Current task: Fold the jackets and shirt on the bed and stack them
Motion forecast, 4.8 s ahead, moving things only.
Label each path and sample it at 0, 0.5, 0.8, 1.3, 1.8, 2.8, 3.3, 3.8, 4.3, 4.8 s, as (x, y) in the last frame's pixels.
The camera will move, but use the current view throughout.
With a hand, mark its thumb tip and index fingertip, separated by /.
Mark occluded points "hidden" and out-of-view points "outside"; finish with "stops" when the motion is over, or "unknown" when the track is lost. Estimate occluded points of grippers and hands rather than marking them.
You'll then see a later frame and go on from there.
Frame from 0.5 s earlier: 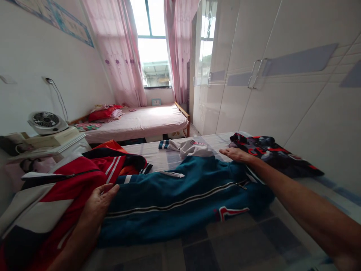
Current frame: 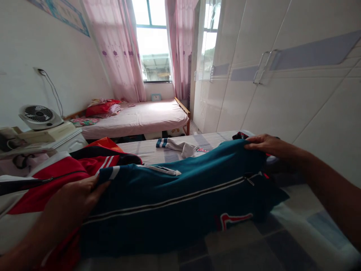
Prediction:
teal jacket with grey sleeves: (180, 197) (185, 78) (185, 193) (186, 193) (194, 201) (196, 183) (198, 201) (191, 196) (195, 199) (196, 200)
left hand: (115, 178)/(113, 178) (70, 67)/(64, 61) (109, 241)/(113, 235) (112, 240)/(132, 232) (112, 254)/(133, 243) (111, 187)/(105, 171) (135, 213)/(138, 194) (173, 232)/(183, 214) (147, 214)/(153, 196) (151, 204)/(147, 203)
right hand: (242, 145)/(238, 146) (298, 56)/(291, 59) (278, 198)/(270, 192) (250, 187)/(246, 186) (286, 233)/(284, 234) (282, 170)/(277, 168) (269, 177)/(261, 171) (227, 166)/(228, 167) (246, 187)/(243, 172) (260, 190)/(259, 190)

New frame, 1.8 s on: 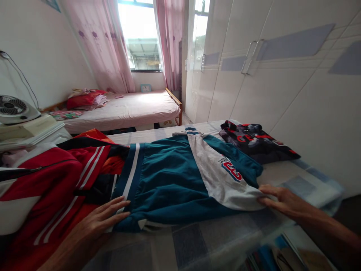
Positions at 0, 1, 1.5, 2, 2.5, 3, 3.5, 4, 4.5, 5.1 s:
teal jacket with grey sleeves: (185, 181) (186, 164) (188, 179) (182, 177) (186, 179) (187, 180) (189, 178) (190, 176) (191, 178) (185, 176)
left hand: (112, 229)/(131, 218) (105, 171)/(97, 158) (130, 193)/(132, 178) (167, 207)/(175, 192) (142, 194)/(147, 180) (145, 186)/(142, 186) (206, 141)/(200, 150) (210, 131)/(208, 131) (138, 153)/(141, 155) (117, 163)/(115, 156)
right hand: (259, 198)/(257, 200) (258, 149)/(256, 149) (249, 156)/(243, 152) (215, 150)/(216, 152) (230, 166)/(229, 154) (242, 169)/(242, 169) (242, 170)/(240, 166) (242, 170)/(240, 164) (242, 170)/(240, 164) (231, 162)/(229, 160)

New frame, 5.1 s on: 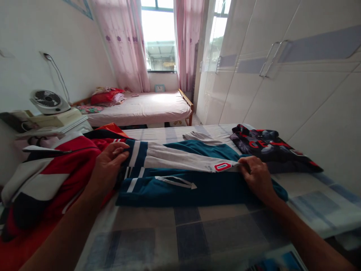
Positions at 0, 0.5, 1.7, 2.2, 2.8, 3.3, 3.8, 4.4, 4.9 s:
teal jacket with grey sleeves: (192, 173) (192, 175) (191, 176) (189, 175) (191, 177) (190, 178) (190, 177) (197, 180) (192, 180)
left hand: (132, 153)/(131, 147) (131, 179)/(129, 166) (156, 157)/(159, 153) (152, 145)/(153, 144) (139, 171)/(149, 171) (149, 157)/(148, 155) (147, 156)/(151, 153) (188, 188)/(200, 182) (187, 190)/(190, 186)
right hand: (241, 166)/(238, 164) (241, 179)/(238, 179) (223, 137)/(222, 136) (215, 134)/(214, 134) (240, 164)/(234, 161) (199, 147)/(201, 145) (220, 140)/(209, 136) (252, 157)/(234, 147) (239, 148)/(236, 149)

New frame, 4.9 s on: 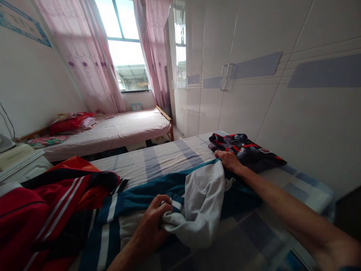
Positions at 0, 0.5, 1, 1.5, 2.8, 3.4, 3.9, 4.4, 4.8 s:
teal jacket with grey sleeves: (178, 207) (177, 207) (175, 205) (175, 206) (177, 202) (180, 203) (181, 203) (182, 197) (223, 191)
left hand: (173, 223)/(175, 217) (126, 193)/(129, 194) (121, 198)/(121, 189) (121, 207)/(122, 203) (126, 220)/(126, 203) (103, 204)/(96, 228) (113, 220)/(119, 216) (122, 192)/(126, 188) (231, 158)/(230, 155)
right hand: (218, 158)/(216, 159) (218, 164)/(212, 164) (218, 161)/(214, 159) (196, 168)/(193, 168) (204, 177)/(203, 168) (186, 193)/(183, 179) (186, 194)/(183, 182) (176, 209)/(168, 200) (282, 187)/(272, 174)

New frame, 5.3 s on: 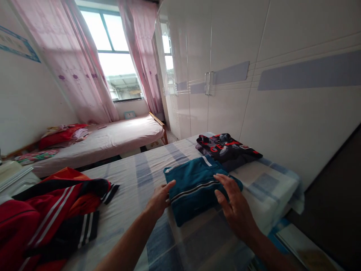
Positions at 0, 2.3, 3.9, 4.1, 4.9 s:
teal jacket with grey sleeves: (199, 187) (230, 150) stops
red, white and black jacket: (39, 222) (39, 222) hidden hidden (132, 226)
left hand: (176, 181)/(176, 186) (174, 216)/(181, 207) (22, 185)/(48, 163) (134, 225)/(149, 203) (71, 186)/(89, 171)
right hand: (218, 190)/(214, 177) (244, 159)/(248, 154) (181, 185)/(178, 186) unknown

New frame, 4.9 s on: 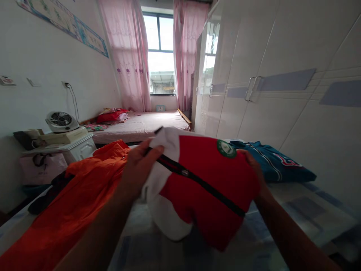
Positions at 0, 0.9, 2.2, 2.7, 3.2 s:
red, white and black jacket: (197, 184) (188, 205) (181, 173) (204, 210) (201, 210)
left hand: (163, 147)/(164, 142) (140, 196)/(137, 184) (149, 188)/(155, 183) unknown
right hand: (237, 157)/(235, 153) (232, 189)/(224, 179) (228, 179)/(229, 172) (278, 191)/(269, 183) (235, 169)/(230, 164)

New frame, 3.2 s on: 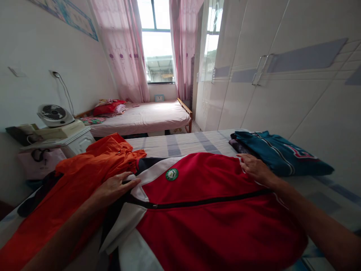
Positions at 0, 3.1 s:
red, white and black jacket: (203, 207) (180, 182)
left hand: (141, 181)/(139, 179) (131, 179)/(133, 172)
right hand: (241, 163)/(236, 157) (236, 155)/(235, 155)

